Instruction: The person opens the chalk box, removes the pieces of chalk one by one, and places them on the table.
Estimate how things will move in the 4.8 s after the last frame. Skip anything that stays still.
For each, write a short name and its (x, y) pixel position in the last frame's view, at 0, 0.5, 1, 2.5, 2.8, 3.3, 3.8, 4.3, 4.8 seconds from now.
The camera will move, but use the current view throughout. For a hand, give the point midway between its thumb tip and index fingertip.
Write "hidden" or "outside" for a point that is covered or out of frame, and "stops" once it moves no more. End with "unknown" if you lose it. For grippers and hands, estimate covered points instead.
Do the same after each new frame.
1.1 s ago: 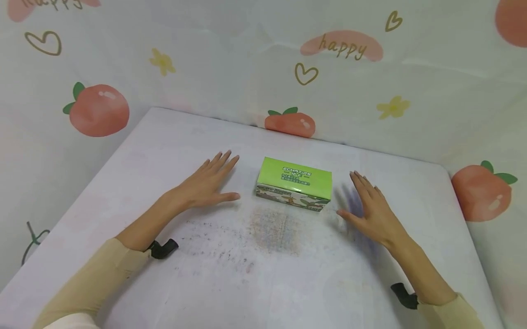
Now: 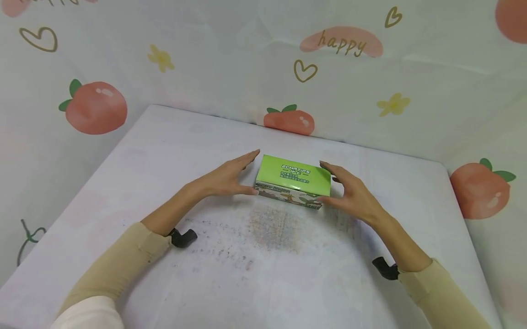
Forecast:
right hand: (318, 182) (310, 183) (309, 183) (318, 174) (326, 173) (332, 171) (326, 166) (322, 166) (316, 175)

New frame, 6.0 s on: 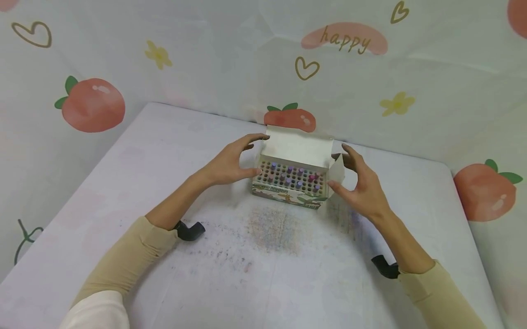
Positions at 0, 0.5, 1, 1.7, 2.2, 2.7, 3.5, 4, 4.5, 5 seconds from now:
left hand: (263, 153) (251, 150) (243, 156) (251, 165) (262, 168) (266, 168) (267, 169) unknown
right hand: (335, 166) (341, 172) (347, 178) (347, 183) (334, 186) (321, 189) (315, 190) (316, 188) (322, 177) (323, 175)

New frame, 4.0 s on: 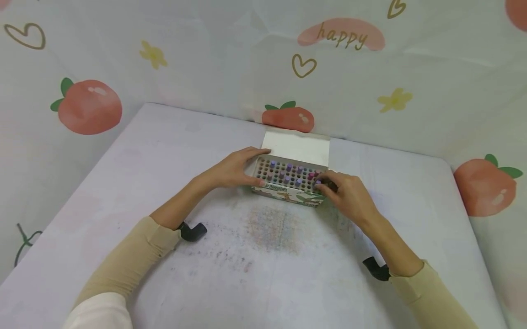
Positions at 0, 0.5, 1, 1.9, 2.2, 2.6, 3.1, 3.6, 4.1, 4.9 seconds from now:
purple chalk stick: (317, 184) (320, 180) (319, 179) (306, 187) (297, 193) (284, 204) (273, 219) (270, 225) (270, 229) (264, 228)
right hand: (315, 186) (321, 174) (322, 173) (313, 175) (302, 181) (287, 191) (274, 204) (271, 210) (270, 215) (276, 209)

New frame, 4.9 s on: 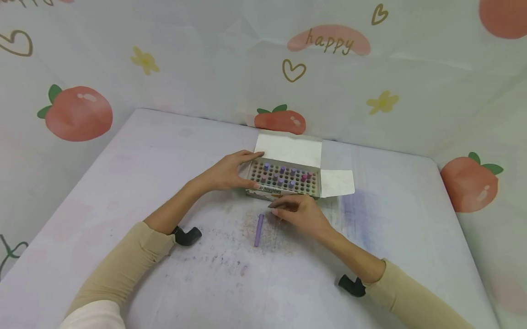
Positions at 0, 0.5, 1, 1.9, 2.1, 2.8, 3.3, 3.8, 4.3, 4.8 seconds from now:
right hand: (270, 211) (283, 197) (295, 187) (312, 170) (310, 173) (306, 176) (306, 174) (312, 169) (312, 166) (315, 162)

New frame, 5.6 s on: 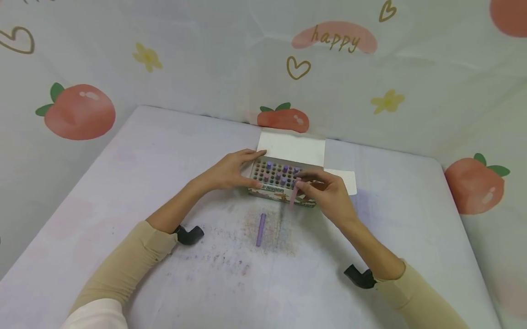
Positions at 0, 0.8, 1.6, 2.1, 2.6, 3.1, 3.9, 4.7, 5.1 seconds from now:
light pink chalk stick: (294, 192) (279, 214) (273, 228) (271, 229) stops
right hand: (295, 182) (278, 201) (271, 216) (270, 216) (271, 215) (279, 203) (305, 181) (315, 171) (309, 175)

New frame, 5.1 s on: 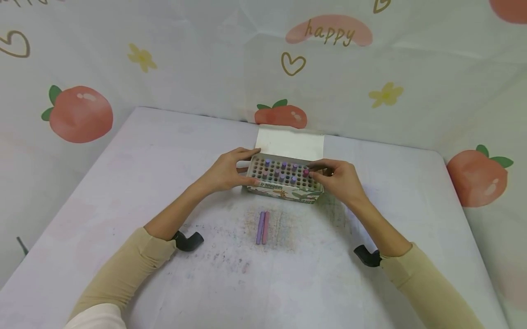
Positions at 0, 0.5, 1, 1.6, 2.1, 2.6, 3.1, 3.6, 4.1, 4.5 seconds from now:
magenta chalk stick: (306, 173) (305, 173) (306, 171) (310, 168) (311, 165) (308, 176) (300, 190) (287, 206) (279, 215) (275, 223)
right hand: (307, 172) (302, 176) (303, 174) (308, 167) (314, 158) (310, 163) (300, 177) (285, 193) (278, 202) (273, 209)

